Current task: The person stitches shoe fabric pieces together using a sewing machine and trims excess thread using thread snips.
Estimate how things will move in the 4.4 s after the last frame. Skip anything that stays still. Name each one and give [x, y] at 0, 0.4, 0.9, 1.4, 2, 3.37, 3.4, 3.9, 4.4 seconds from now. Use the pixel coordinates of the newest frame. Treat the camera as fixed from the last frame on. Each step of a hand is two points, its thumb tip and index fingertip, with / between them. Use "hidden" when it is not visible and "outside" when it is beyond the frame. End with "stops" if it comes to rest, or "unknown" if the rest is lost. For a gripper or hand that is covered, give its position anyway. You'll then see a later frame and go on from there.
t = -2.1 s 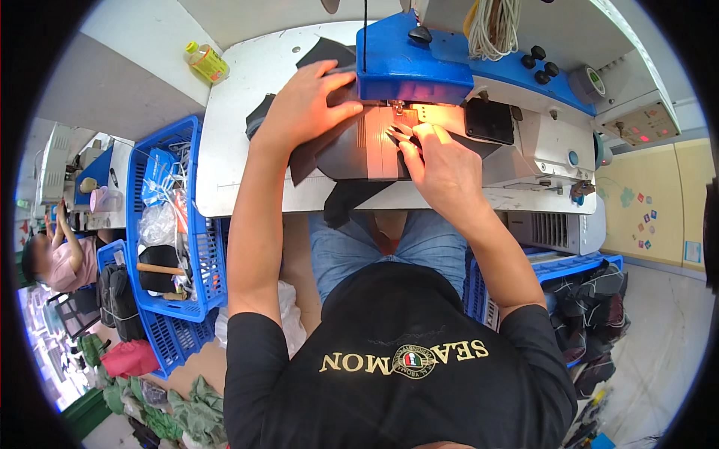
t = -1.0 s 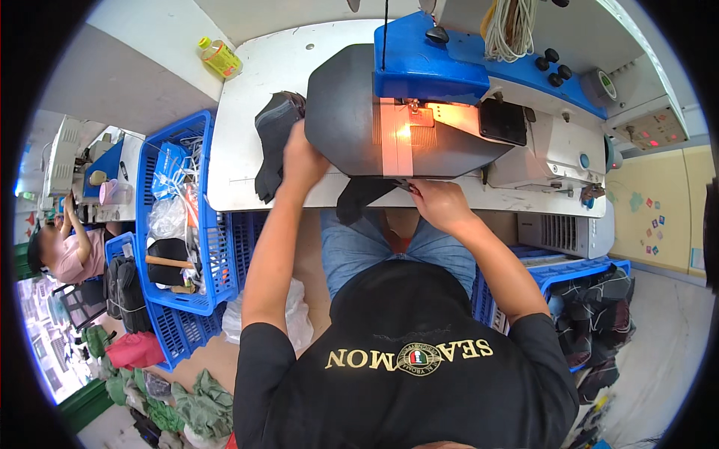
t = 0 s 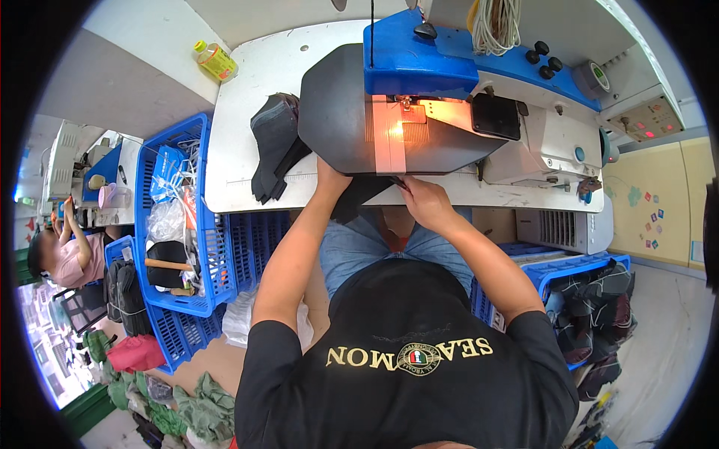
metal thread snips with red grip: [401, 184] [396, 193] [400, 217] [425, 193] [418, 194] [405, 176] [405, 176] [407, 154] [417, 151]
dark shoe fabric piece: hidden hidden [283, 166] [395, 143] [396, 141] [374, 148] [374, 148] [371, 130] [342, 103]
left hand: [356, 154]/[352, 142] [338, 138]/[341, 133] [243, 178]/[256, 166] [384, 163]/[388, 132] [385, 164]/[388, 136] [380, 130]/[381, 119] [379, 129]/[382, 116] [387, 126]/[385, 100] [390, 94]/[380, 69]
right hand: [402, 189]/[400, 176] [401, 196]/[395, 173] [399, 221]/[390, 183] [414, 199]/[406, 169] [407, 201]/[397, 172] [403, 183]/[400, 151] [403, 182]/[401, 151] [413, 159]/[409, 134] [406, 159]/[422, 140]

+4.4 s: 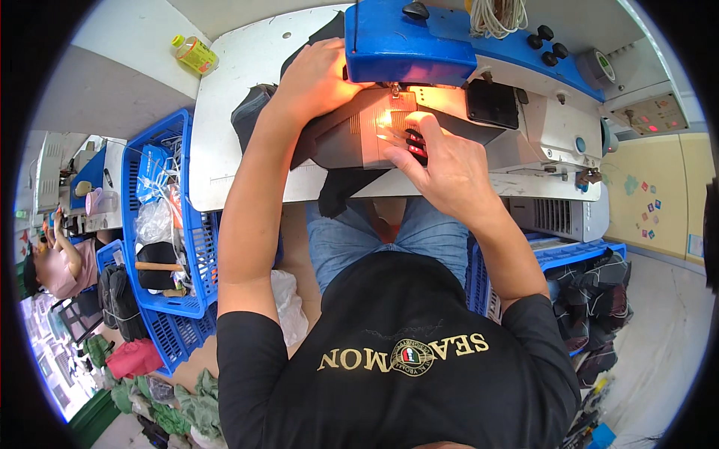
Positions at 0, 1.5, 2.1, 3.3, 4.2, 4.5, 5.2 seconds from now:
metal thread snips with red grip: [407, 141] [394, 193] [398, 175] hidden hidden hidden [391, 173]
dark shoe fabric piece: [320, 95] [248, 114] [253, 126] stops
dark shoe fabric piece: hidden hidden hidden [316, 162] [377, 148] [375, 148] [365, 153]
left hand: [376, 80]/[365, 53] [274, 117]/[270, 100] [331, 144]/[333, 136] [281, 171]/[285, 153] [373, 146]/[383, 106] [374, 137]/[382, 99] [368, 128]/[370, 112]
right hand: [396, 150]/[412, 129] [392, 202]/[399, 192] [391, 177]/[393, 169] [387, 199]/[384, 169] [394, 186]/[388, 153] [397, 188]/[392, 151] [394, 181]/[392, 146]

